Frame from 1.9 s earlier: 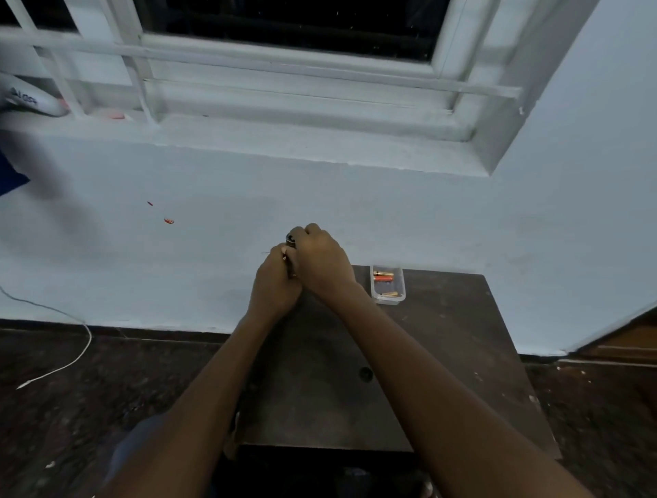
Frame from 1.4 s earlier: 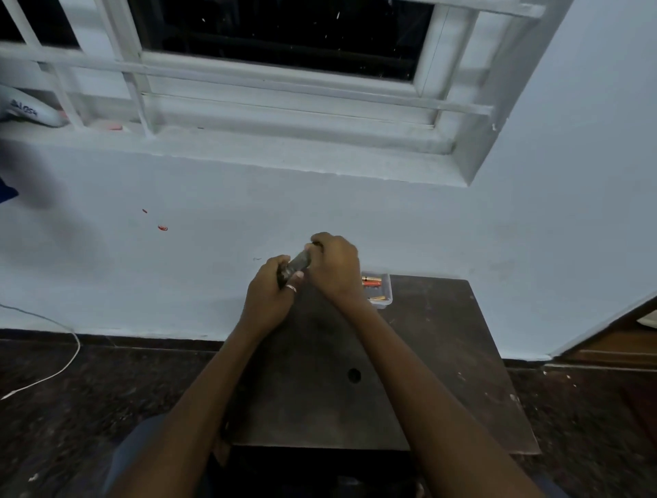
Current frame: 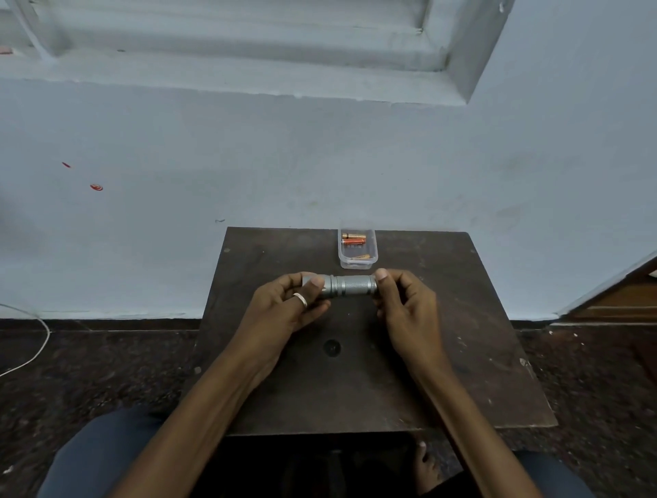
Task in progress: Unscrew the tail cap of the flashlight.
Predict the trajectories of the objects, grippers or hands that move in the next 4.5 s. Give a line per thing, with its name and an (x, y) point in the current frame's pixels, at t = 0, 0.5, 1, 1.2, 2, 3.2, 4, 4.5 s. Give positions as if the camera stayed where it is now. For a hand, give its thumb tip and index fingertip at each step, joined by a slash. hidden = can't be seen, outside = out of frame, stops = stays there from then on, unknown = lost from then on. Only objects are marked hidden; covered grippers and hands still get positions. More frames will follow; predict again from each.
silver flashlight body: (338, 284) (332, 275) (325, 277) stops
round silver tail cap: (375, 284) (372, 274) (360, 276) stops
left hand: (317, 279)/(325, 279) (307, 266)/(319, 271) (302, 267)/(313, 271) stops
right hand: (380, 271)/(370, 281) (379, 260)/(365, 277) (364, 274)/(358, 265) (365, 271)/(357, 283) (368, 268)/(358, 272) (362, 285)/(358, 267) (364, 281)/(359, 276) (360, 290)/(356, 268)

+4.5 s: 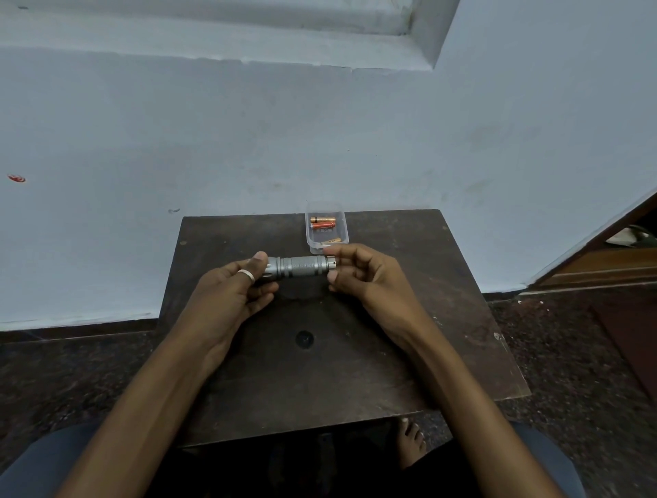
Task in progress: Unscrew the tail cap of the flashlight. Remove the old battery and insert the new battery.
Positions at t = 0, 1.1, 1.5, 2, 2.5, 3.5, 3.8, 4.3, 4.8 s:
silver flashlight body: (292, 267) (283, 262) (284, 261) (286, 243) (286, 243) (251, 252) (249, 259) stops
round silver tail cap: (332, 263) (339, 268) (338, 278) hidden hidden (337, 278) stops
black battery holder: hidden hidden hidden hidden (330, 260) (358, 241) (357, 242) (358, 249) (339, 262)
yellow and silver battery: hidden hidden hidden hidden hidden (360, 234) (359, 236) (357, 242) (344, 250)
left hand: (265, 254)/(276, 261) (258, 250)/(269, 258) (258, 249)/(269, 255) (258, 233)/(256, 216) (264, 242)/(260, 214) (267, 273)/(249, 256) (273, 280)/(244, 254) (306, 276)/(236, 224) (319, 265)/(332, 268)
right hand: (331, 276)/(325, 253) (338, 277)/(337, 252) (333, 287)/(335, 260) (335, 249)/(320, 246) (328, 265)/(320, 247) (349, 247)/(352, 229) (348, 248)/(351, 230) (349, 252)/(356, 230) (336, 265)/(346, 246)

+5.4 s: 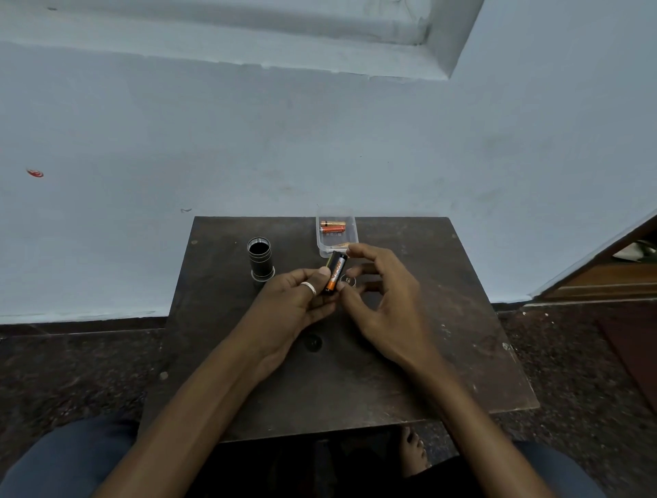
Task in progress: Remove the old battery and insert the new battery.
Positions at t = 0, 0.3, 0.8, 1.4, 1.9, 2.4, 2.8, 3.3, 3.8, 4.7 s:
orange and silver battery: (336, 275) (340, 280) (337, 283) (332, 286) (383, 270) (357, 282) stops
yellow and silver battery: (340, 264) (333, 269) (331, 271) (329, 275) (328, 277) (328, 278) hidden hidden hidden hidden
left hand: (329, 271)/(342, 277) (331, 276)/(339, 287) (329, 278)/(336, 292) (324, 276)/(337, 285) (323, 272)/(333, 286) (320, 274)/(334, 284) (314, 267)/(339, 277) (326, 272)/(348, 283) (330, 278)/(350, 284) (330, 278)/(350, 294)
right hand: (343, 285)/(348, 247) (338, 295)/(350, 245) (336, 300)/(347, 250) (334, 296)/(328, 272) (389, 250)/(387, 266) (369, 265)/(374, 275) (327, 289)/(339, 258) (324, 300)/(337, 262) (329, 302)/(345, 267) (337, 295)/(347, 261)

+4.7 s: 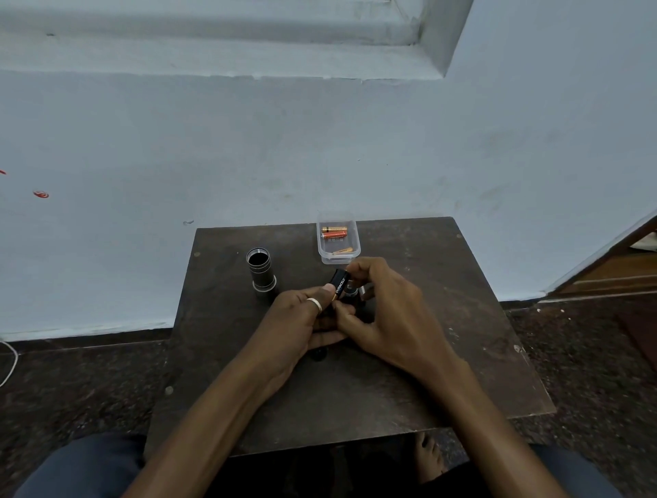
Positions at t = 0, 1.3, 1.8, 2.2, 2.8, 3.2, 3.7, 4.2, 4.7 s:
black and copper battery: (340, 285) (370, 263) (372, 283) (364, 290) stops
yellow and silver battery: hidden (335, 287) (336, 283) (336, 282) (335, 281) (338, 286) (362, 267) (373, 283) (368, 289)
left hand: (332, 286)/(352, 301) (331, 279)/(354, 291) (329, 277)/(354, 289) (328, 273)/(354, 284) (323, 278)/(350, 281) (335, 280)/(352, 289) (330, 275)/(349, 287) (330, 277)/(349, 281) (324, 276)/(341, 286)
right hand: (339, 303)/(348, 267) (389, 249)/(377, 253) (374, 270)/(380, 276) (374, 258)/(365, 264) (327, 305)/(342, 264) (331, 307)/(348, 273) (364, 270)/(381, 252) (369, 281)/(375, 273) (350, 234)/(336, 233)

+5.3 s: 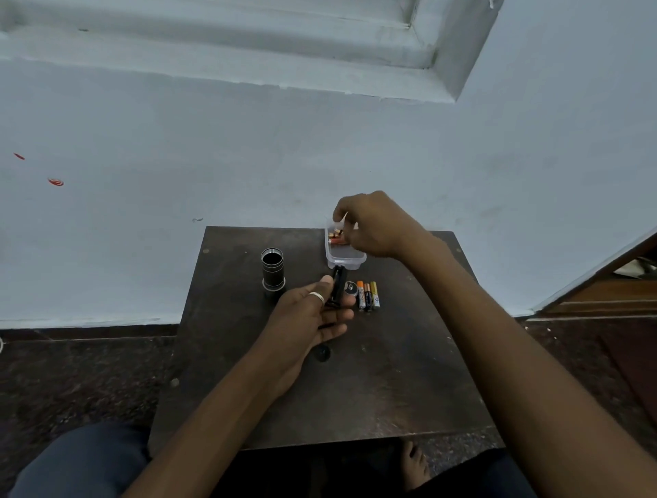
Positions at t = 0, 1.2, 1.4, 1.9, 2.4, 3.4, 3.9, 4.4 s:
gold battery: (338, 232) (343, 286) (341, 291) (349, 284) hidden hidden hidden hidden
red battery: (338, 241) (338, 241) (338, 241) (338, 241) (338, 241) (354, 210) (345, 281) (343, 283)
left hand: (330, 276)/(352, 285) (337, 281)/(352, 281) (338, 282)/(354, 284) (352, 290)/(360, 283) (330, 284)/(348, 281) (327, 284)/(346, 282) (334, 290)/(354, 289) (332, 284)/(352, 284)
right hand: (348, 228)/(338, 222) (344, 297)/(348, 268) (337, 314)/(346, 269) (347, 313)/(354, 263) (359, 275)/(360, 255) (353, 215)/(353, 206) (349, 290)/(352, 290) (338, 302)/(352, 260)

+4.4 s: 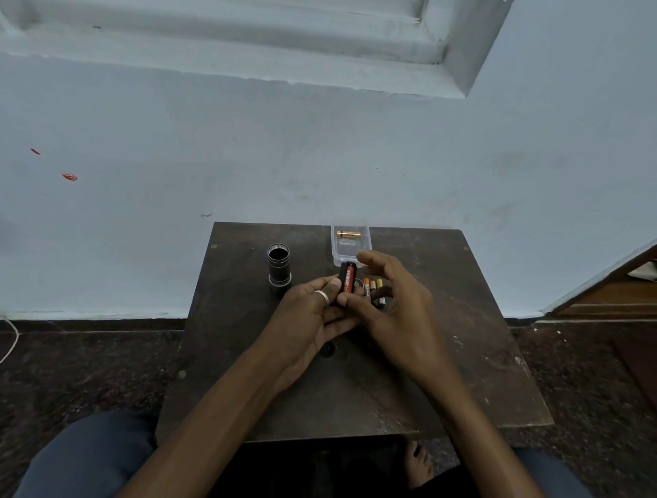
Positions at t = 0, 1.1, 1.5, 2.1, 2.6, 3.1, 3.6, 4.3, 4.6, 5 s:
gold battery with black band: (348, 234) (348, 234) (348, 234) (348, 229) (349, 225) (371, 266) (348, 282) (352, 281) (353, 281) hidden
left hand: (338, 280)/(358, 280) (345, 286)/(359, 277) (339, 285)/(355, 282) (338, 284)/(353, 282) (336, 285)/(357, 282) (335, 285)/(355, 282) (340, 285)/(356, 281) (353, 289)/(362, 283) (353, 292)/(360, 283) (362, 290)/(364, 264)
right hand: (343, 298)/(358, 256) (347, 312)/(357, 254) (364, 232)/(358, 225) (355, 230)/(351, 228) (356, 225)/(345, 224) (377, 265)/(380, 255) (358, 294)/(356, 290) (352, 306)/(363, 254) (350, 309)/(362, 255) (361, 288)/(358, 269)

